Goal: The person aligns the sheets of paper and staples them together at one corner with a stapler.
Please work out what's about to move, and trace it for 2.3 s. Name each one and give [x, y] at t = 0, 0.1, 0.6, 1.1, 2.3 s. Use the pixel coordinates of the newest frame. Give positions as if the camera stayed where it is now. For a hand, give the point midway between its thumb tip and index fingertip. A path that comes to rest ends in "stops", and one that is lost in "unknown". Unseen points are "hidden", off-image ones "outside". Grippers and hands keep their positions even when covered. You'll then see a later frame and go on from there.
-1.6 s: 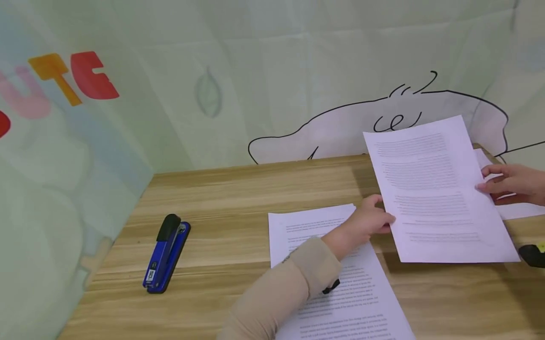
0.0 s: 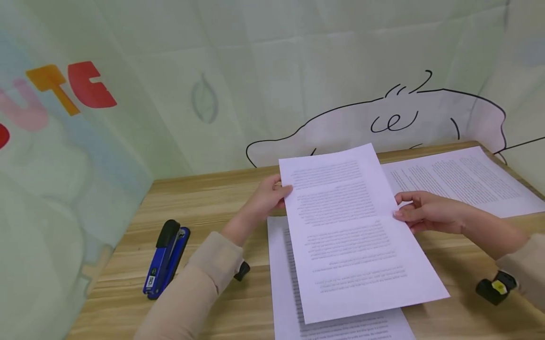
printed paper sheet: [351, 231] [346, 237] [345, 248] [338, 266] [332, 284]
left hand: [283, 183] [281, 188] [277, 199] [275, 217] [258, 223]
right hand: [381, 212] [377, 215] [363, 212] [352, 206] [355, 221]

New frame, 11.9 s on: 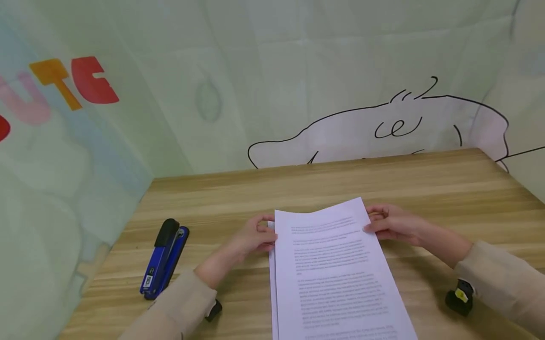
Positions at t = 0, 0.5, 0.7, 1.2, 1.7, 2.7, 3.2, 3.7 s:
printed paper sheet: [336, 279] [331, 283] [331, 284] [332, 284] [331, 282] [330, 282] [322, 279] hidden
left hand: [268, 228] [258, 220] [259, 216] [273, 223] [271, 226] [271, 228] [264, 220] unknown
right hand: [349, 222] [349, 225] [351, 214] [330, 216] [327, 217] [331, 222] [339, 218] unknown

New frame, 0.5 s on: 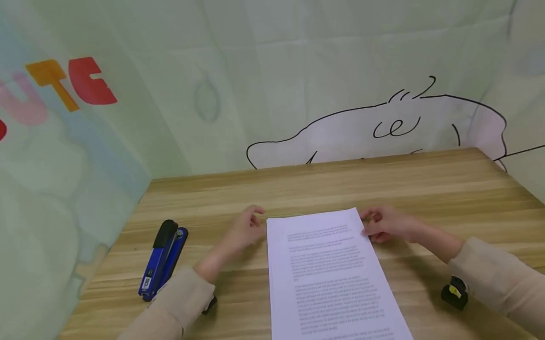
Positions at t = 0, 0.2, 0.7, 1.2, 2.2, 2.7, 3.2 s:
left hand: [257, 221] [258, 216] [273, 224] [271, 227] [271, 229] [263, 221] unknown
right hand: [348, 225] [351, 214] [329, 216] [326, 217] [330, 222] [338, 218] unknown

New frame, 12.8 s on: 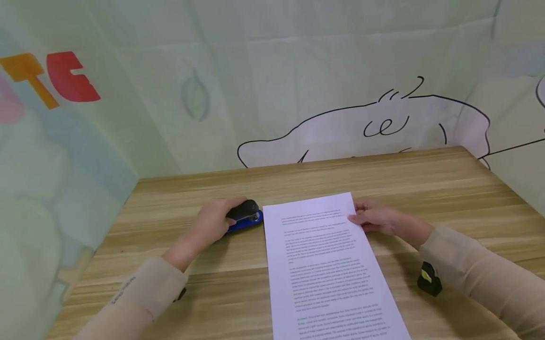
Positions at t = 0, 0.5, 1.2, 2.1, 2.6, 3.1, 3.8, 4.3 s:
blue and black stapler: [234, 219] [243, 221] hidden [249, 222] stops
left hand: [231, 209] [241, 212] unknown

